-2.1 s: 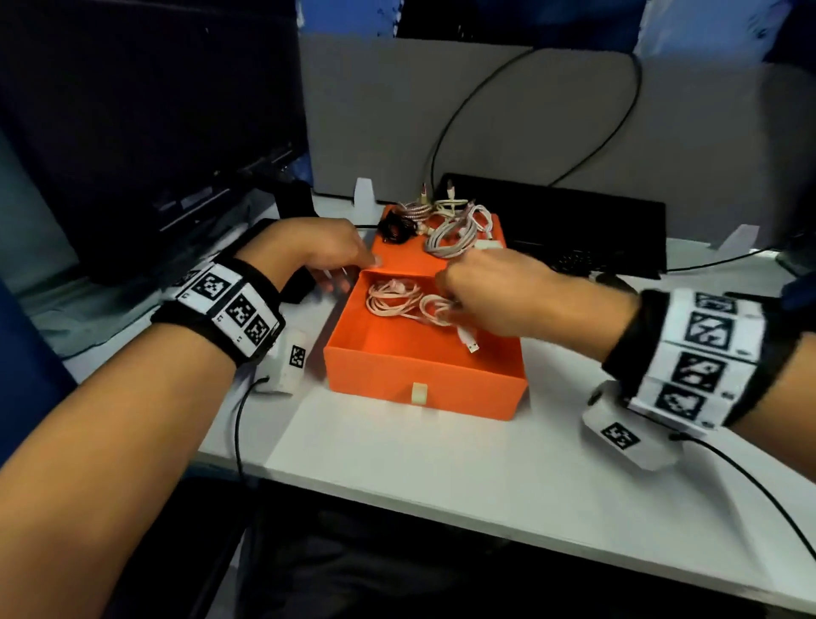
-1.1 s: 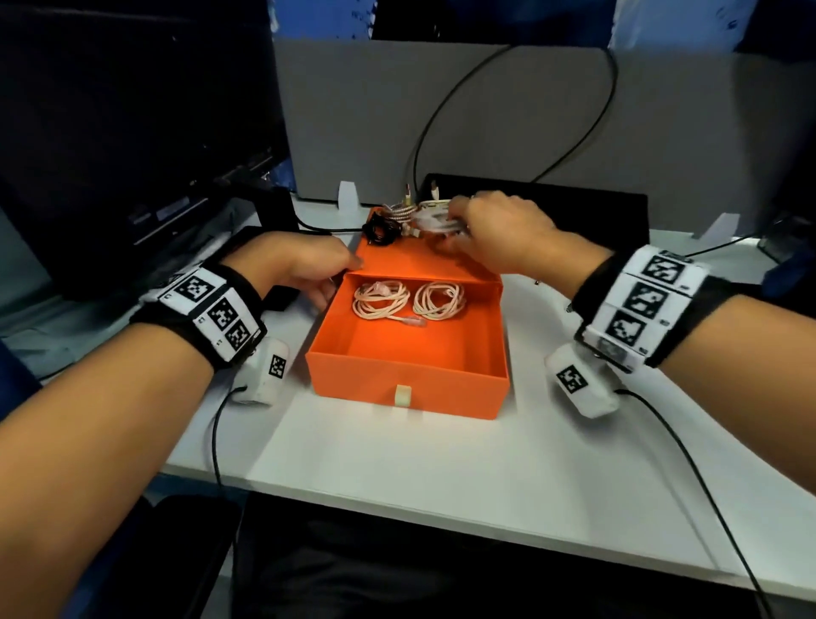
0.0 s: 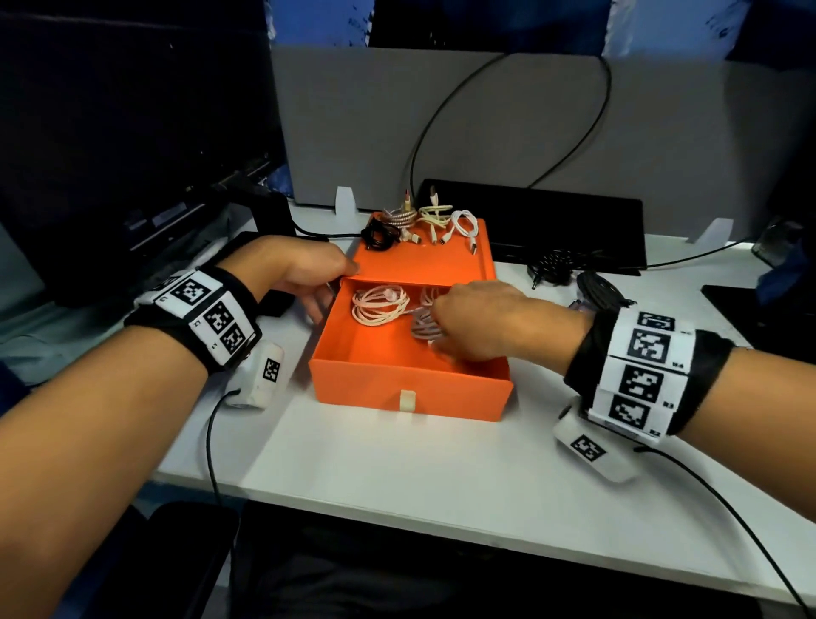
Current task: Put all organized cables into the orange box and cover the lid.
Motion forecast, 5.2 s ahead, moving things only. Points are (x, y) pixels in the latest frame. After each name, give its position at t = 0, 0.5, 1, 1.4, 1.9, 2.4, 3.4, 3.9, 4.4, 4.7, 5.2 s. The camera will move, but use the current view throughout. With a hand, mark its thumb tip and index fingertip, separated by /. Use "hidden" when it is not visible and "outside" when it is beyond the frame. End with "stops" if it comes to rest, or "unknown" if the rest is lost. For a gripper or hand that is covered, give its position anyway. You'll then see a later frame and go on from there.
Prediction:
small coiled black cable: (379, 235) (379, 235) (388, 244) (361, 328) stops
small thin white cable: (464, 226) (464, 226) (464, 226) (464, 226) (464, 233) (464, 238) (366, 312) stops
coiled cream cable: (435, 216) (435, 216) (435, 216) (435, 216) (435, 216) (435, 216) (435, 215) (442, 234) (387, 309) (399, 313) (402, 314)
right hand: (433, 341)/(449, 330) (404, 247)/(402, 231) (394, 257)/(384, 239) (368, 331)/(355, 330) (445, 219)/(452, 212) (470, 233)/(464, 225) (433, 223)/(430, 208) (449, 239)/(447, 241) (391, 321)/(394, 310) (414, 338)/(406, 320) (420, 250)/(408, 207)

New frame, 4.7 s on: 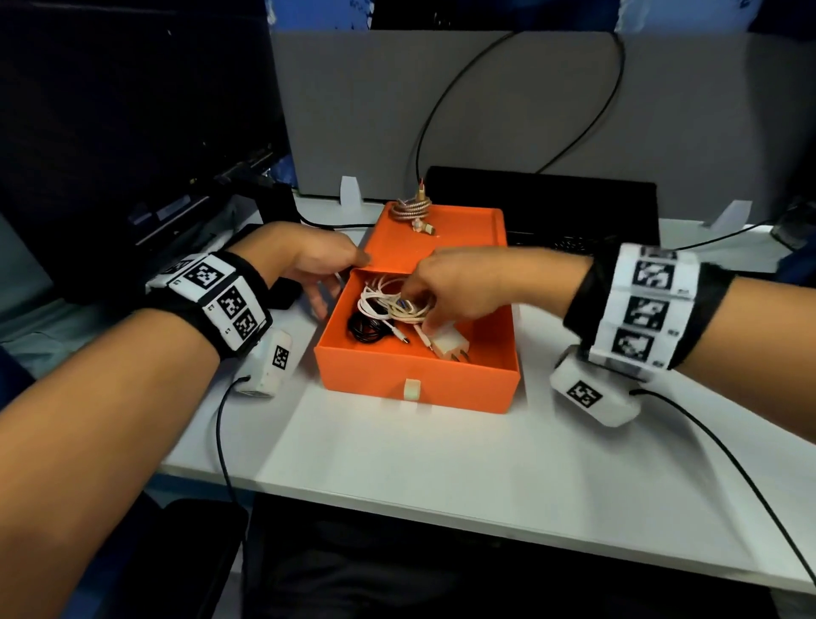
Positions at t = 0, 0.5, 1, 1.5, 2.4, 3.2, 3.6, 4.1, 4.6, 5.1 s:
orange drawer box: (422, 319) (422, 319) (422, 319) (422, 319) (422, 319) (422, 319) (422, 319) (422, 319) (422, 319) (431, 303)
braided rose-gold cable: (411, 209) (422, 214) (382, 242) (389, 341) stops
thick dark grey coiled cable: hidden hidden hidden hidden (597, 240) (481, 300) (489, 296) stops
black braided cable bundle: (561, 255) (561, 255) (561, 255) (561, 255) (561, 255) (561, 255) (562, 255) (574, 217) (463, 348) (449, 337)
right hand: (424, 329)/(416, 310) (428, 239)/(414, 196) (390, 258)/(370, 235) (395, 292)/(379, 283) (574, 251)/(617, 255) (466, 300)/(502, 305) (555, 283)/(560, 227) (573, 223)/(573, 189) (489, 347)/(436, 319) (449, 361)/(445, 342)

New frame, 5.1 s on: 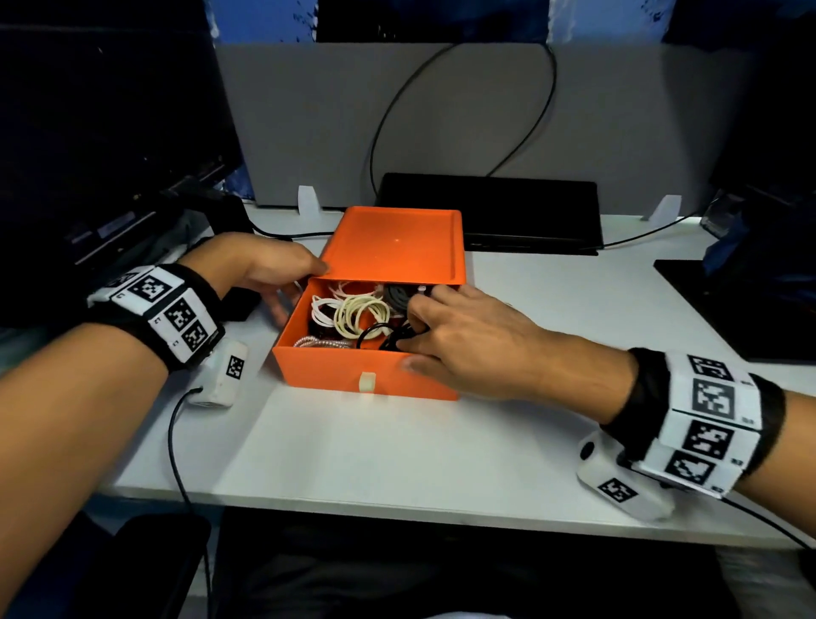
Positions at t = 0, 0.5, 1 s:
orange drawer box: (380, 306) (389, 267) (394, 267)
left hand: (325, 272)/(328, 300) (331, 268)/(332, 296) (340, 293)/(320, 298)
right hand: (399, 360)/(398, 343) (421, 292)/(431, 249) (454, 287)/(459, 283)

